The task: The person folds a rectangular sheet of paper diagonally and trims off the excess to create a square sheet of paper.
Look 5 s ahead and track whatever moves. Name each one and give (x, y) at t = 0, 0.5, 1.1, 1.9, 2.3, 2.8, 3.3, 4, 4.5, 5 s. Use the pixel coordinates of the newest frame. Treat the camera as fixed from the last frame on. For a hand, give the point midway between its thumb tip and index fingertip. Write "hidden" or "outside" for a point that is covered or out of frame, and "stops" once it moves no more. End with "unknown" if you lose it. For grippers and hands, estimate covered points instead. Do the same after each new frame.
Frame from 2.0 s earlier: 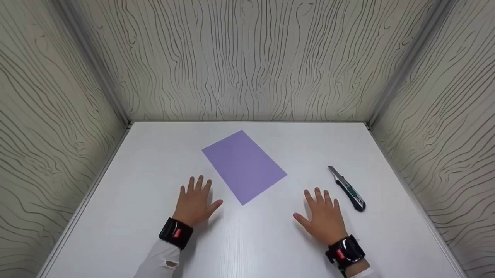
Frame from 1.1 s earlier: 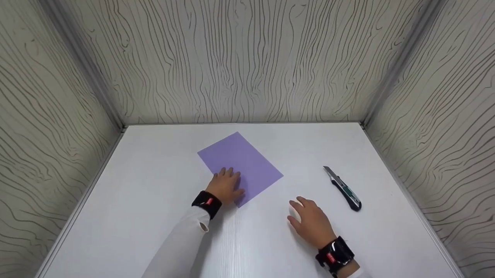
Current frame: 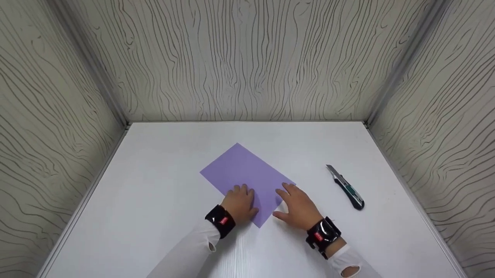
purple sheet of paper: (247, 182) (252, 193) (257, 200) (257, 202) (256, 200) (254, 194) (254, 193) stops
left hand: (260, 207) (260, 215) (257, 213) (259, 214) (257, 219) (249, 214) (246, 212) (246, 212) (248, 211) (252, 198)
right hand: (282, 209) (273, 215) (279, 224) (278, 228) (276, 224) (276, 217) (281, 212) (296, 197) stops

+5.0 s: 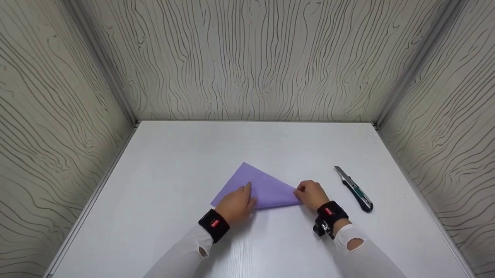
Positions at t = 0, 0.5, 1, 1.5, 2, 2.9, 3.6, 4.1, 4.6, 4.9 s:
left hand: (259, 198) (270, 205) stops
right hand: (301, 200) (302, 199) (301, 198) (300, 196) (305, 198) (310, 201) (304, 192) (278, 204) (277, 217) (279, 217)

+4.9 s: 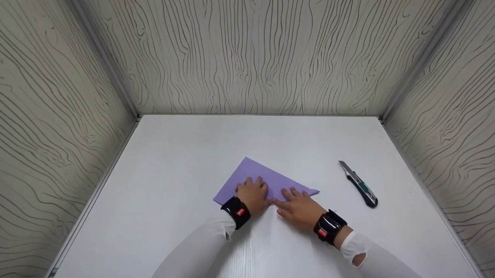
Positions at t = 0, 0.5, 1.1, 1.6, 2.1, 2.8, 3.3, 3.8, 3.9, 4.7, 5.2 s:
left hand: (275, 198) (276, 205) (278, 217) (284, 218) (284, 219) (274, 201) (275, 202) (273, 200) (273, 199) (272, 199) (267, 214)
right hand: (282, 212) (282, 212) (281, 211) (286, 212) (290, 213) (288, 210) (288, 202) (292, 201) (293, 201) (305, 213) (307, 213)

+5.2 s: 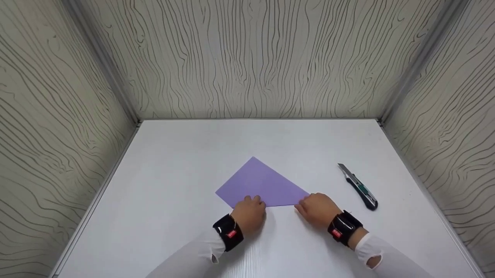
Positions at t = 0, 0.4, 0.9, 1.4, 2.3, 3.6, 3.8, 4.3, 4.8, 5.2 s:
left hand: (267, 217) (269, 220) (268, 223) (264, 227) (267, 229) (270, 226) (270, 227) (269, 225) (267, 219) (265, 208)
right hand: (307, 216) (307, 215) (312, 218) (312, 219) (310, 219) (298, 217) (298, 217) (303, 220) (303, 220) (303, 225)

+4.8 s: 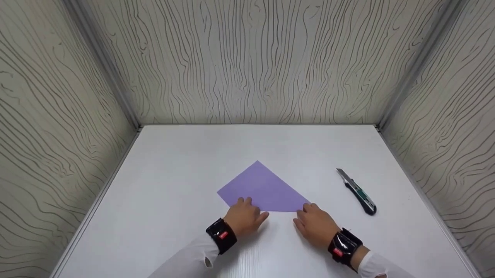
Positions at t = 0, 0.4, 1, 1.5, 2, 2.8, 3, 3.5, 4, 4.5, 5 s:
purple sheet of paper: (263, 191) (268, 190) (273, 196) (276, 200) (279, 201) (279, 202) (279, 202) (282, 199) (285, 196) stops
left hand: (267, 223) (264, 213) (273, 212) (279, 215) (283, 218) (282, 217) (277, 210) (252, 187) (262, 191) stops
right hand: (302, 225) (302, 230) (293, 249) (290, 203) (291, 198) (286, 201) (287, 198) (291, 194) (298, 186) (303, 186) (299, 189)

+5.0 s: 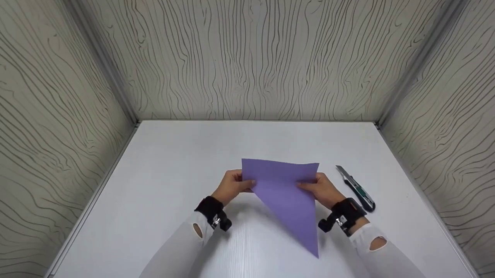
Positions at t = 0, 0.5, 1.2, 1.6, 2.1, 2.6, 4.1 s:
purple sheet of paper: (287, 194) (288, 198) (292, 203) (291, 204) (287, 201) stops
left hand: (262, 187) (263, 195) (257, 188) (257, 185) (261, 185) (263, 188) (279, 187)
right hand: (299, 186) (300, 188) (308, 191) (309, 193) (305, 192) (303, 190) (286, 189)

